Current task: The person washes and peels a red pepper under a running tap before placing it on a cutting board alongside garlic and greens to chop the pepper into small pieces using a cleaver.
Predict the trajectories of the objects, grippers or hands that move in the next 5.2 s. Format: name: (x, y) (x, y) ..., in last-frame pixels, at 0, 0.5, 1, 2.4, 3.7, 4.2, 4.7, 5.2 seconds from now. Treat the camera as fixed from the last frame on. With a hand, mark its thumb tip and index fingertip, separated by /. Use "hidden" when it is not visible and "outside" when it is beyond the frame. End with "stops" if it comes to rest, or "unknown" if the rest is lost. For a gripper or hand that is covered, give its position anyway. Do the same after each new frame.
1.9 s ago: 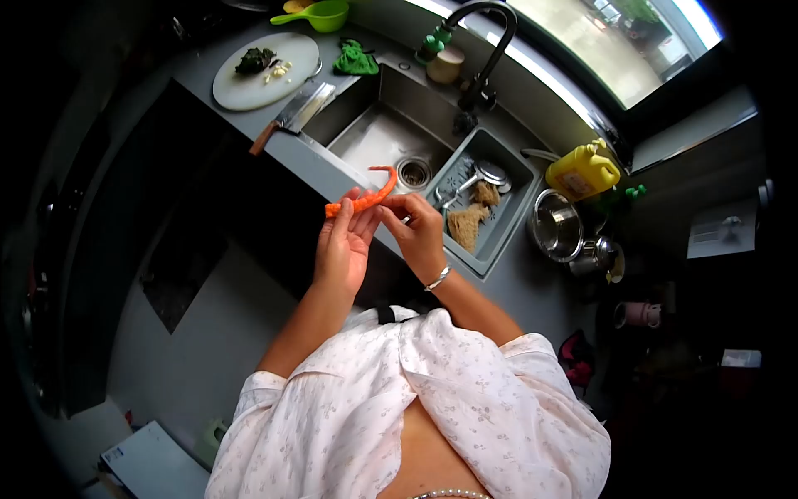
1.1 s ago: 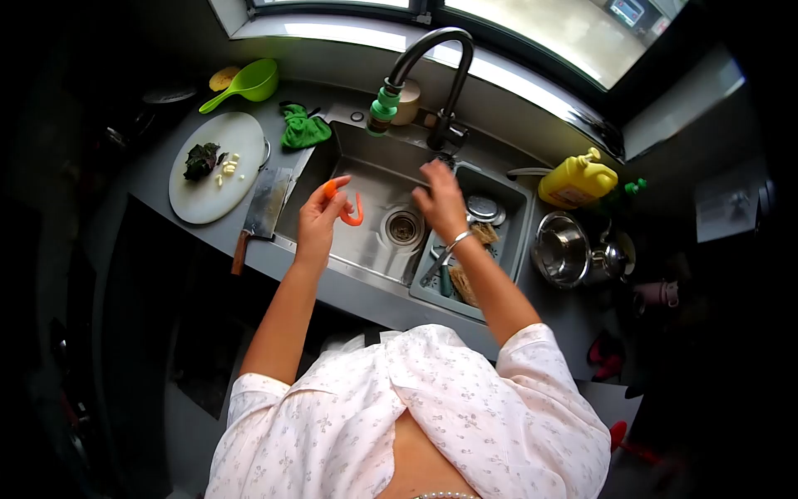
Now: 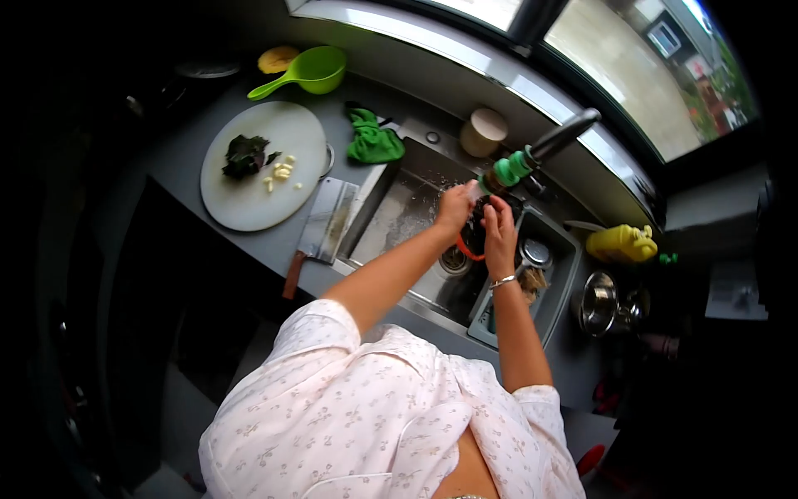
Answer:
long red chili pepper: (463, 245) (459, 224) (455, 202) (448, 247) (456, 228) (475, 218) (440, 241) (480, 221)
left hand: (471, 183)/(474, 197) (466, 192)/(477, 196) (458, 196)/(465, 200) (458, 202)/(461, 207) (459, 188)/(464, 195) (455, 197)/(456, 208) (468, 210)/(467, 223) (436, 257)/(431, 270)
right hand: (490, 209)/(491, 200) (469, 208)/(480, 200) (466, 199)/(455, 205) (465, 206)/(453, 218) (463, 232)/(459, 238) (478, 224)/(466, 227) (467, 202)/(460, 205) (501, 188)/(493, 195)

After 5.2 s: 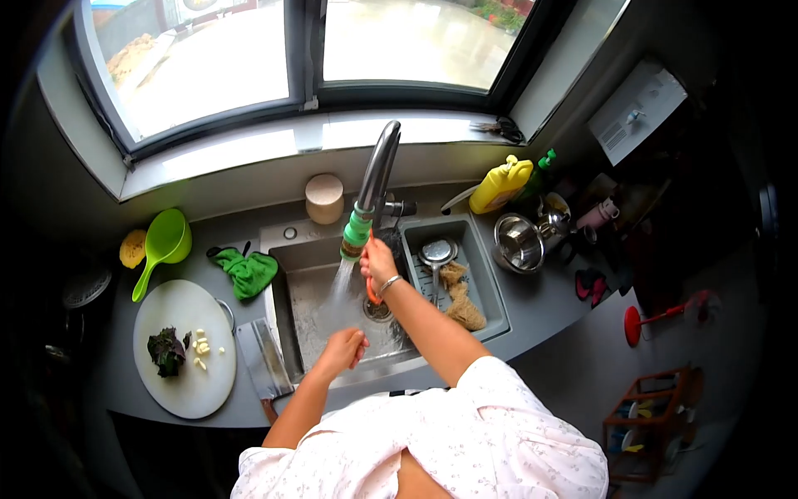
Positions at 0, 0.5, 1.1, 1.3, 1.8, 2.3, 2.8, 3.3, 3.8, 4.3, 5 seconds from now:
long red chili pepper: (370, 274) (353, 291) (354, 287) (361, 291) (343, 304) (352, 314) (356, 329) (351, 333) (364, 335) (377, 330) (373, 327)
left hand: (359, 329)/(364, 341) (340, 263)/(339, 256) (338, 262)/(340, 253) (353, 271)/(354, 263) (340, 284)/(339, 279) (344, 296)/(345, 291) (343, 293)/(347, 293) (342, 305)/(345, 304) (350, 308)/(351, 309) (370, 316)/(366, 313) (371, 310)/(371, 305)
right hand: (367, 236)/(364, 247) (346, 253)/(342, 274) (378, 297)/(377, 289) (366, 276)/(368, 267) (350, 286)/(349, 281) (354, 296)/(352, 289) (358, 293)/(356, 290) (352, 303)/(351, 301) (357, 311)/(360, 307) (379, 305)/(379, 307) (382, 311)/(382, 307)

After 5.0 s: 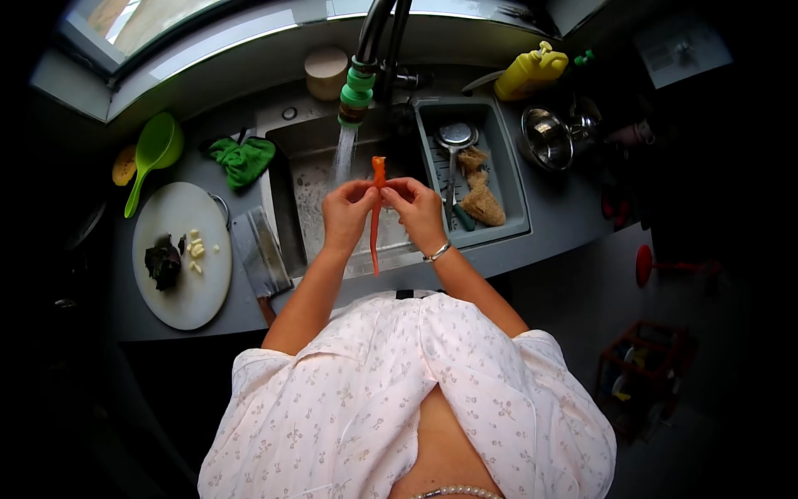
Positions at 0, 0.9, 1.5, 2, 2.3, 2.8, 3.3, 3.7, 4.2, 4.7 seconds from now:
long red chili pepper: (377, 210) (352, 200) (364, 211) (361, 198) (365, 205) (365, 208) (366, 199) (368, 207) stops
left hand: (375, 190)/(375, 185) (341, 180)/(342, 180) (356, 186)/(356, 185) (351, 187)/(358, 186) (358, 195)/(361, 196) (360, 200)/(361, 200) (355, 194)/(362, 194) (363, 201)/(366, 204) (363, 208)/(363, 207) (357, 205)/(362, 206)
right hand: (387, 191)/(388, 187) (370, 157)/(369, 152) (363, 191)/(371, 189) (370, 185)/(367, 187) (368, 185)/(371, 187) (367, 201)/(374, 200) (373, 190)/(372, 197) (372, 190)/(373, 194) (368, 211)/(374, 208) (372, 201)/(373, 206)

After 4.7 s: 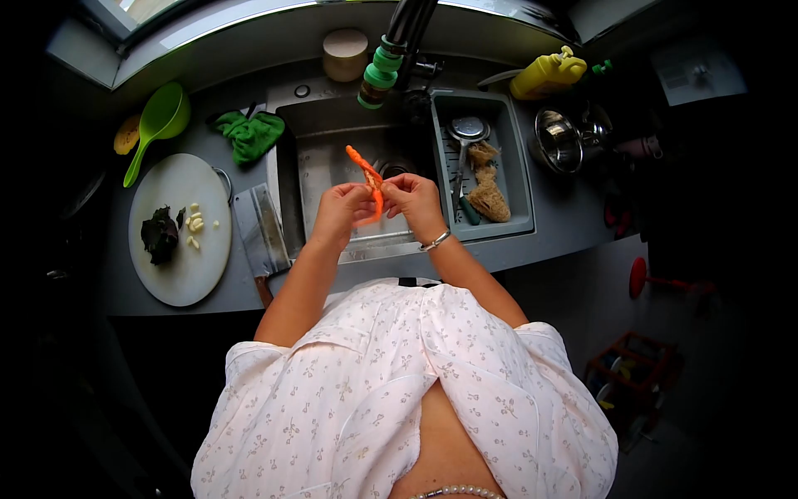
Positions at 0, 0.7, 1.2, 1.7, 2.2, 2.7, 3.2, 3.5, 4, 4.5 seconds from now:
left hand: (367, 188)/(372, 190) (371, 197)/(371, 196) (365, 187)/(369, 188) (371, 199)/(371, 201) (370, 198)/(371, 199) (375, 203)/(374, 204) (370, 205)/(372, 204) (375, 201)/(378, 201) (367, 206)/(370, 209) (369, 200)/(371, 200)
right hand: (384, 185)/(384, 190) (380, 193)/(383, 191) (385, 187)/(382, 190) (380, 206)/(383, 205) (386, 198)/(384, 204) (386, 194)/(383, 197) (383, 197)/(380, 198) (388, 192)/(385, 195) (380, 200)/(381, 201) (379, 197)/(374, 196)

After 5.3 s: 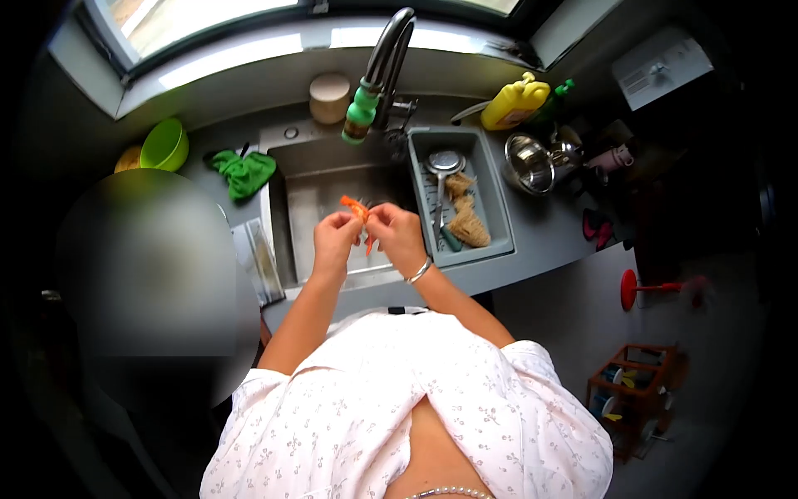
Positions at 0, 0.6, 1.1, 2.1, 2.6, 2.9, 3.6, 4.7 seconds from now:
long red chili pepper: (363, 216) (356, 219) (360, 222) (352, 225) stops
left hand: (360, 219)/(361, 222) (358, 235)/(359, 237) (356, 233)/(359, 233) (352, 231)/(354, 233) (350, 229)/(353, 231) (347, 233)/(349, 232) (340, 223)/(351, 227) (347, 226)/(350, 226)
right hand: (370, 217)/(370, 220) (364, 224)/(363, 225) (368, 221)/(364, 218) (360, 233)/(364, 231) (361, 227)/(359, 229) (356, 230)/(357, 230) (365, 225)/(361, 228) (358, 211)/(355, 219)

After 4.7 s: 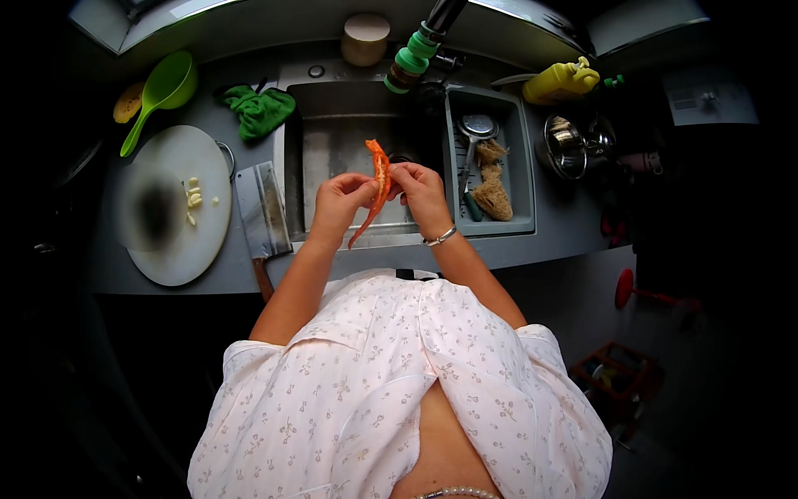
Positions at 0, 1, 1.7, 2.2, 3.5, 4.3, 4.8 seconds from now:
long red chili pepper: (382, 187) (376, 186) (380, 200) (374, 180) (350, 156) (344, 153) (366, 171)
pale seedy pepper core strip: hidden hidden hidden hidden (442, 165) (529, 189) (564, 231)
left hand: (375, 183)/(378, 184) (366, 164)/(369, 164) (370, 172)/(375, 169) (359, 163)/(359, 164) (306, 158)/(306, 154) (310, 142)/(305, 133) (346, 157)/(344, 151)
right hand: (390, 169)/(385, 176) (384, 167)/(381, 166) (386, 161)/(379, 163) (380, 181)/(381, 175) (460, 160)/(455, 160) (521, 184)/(515, 183) (570, 226)/(566, 226)

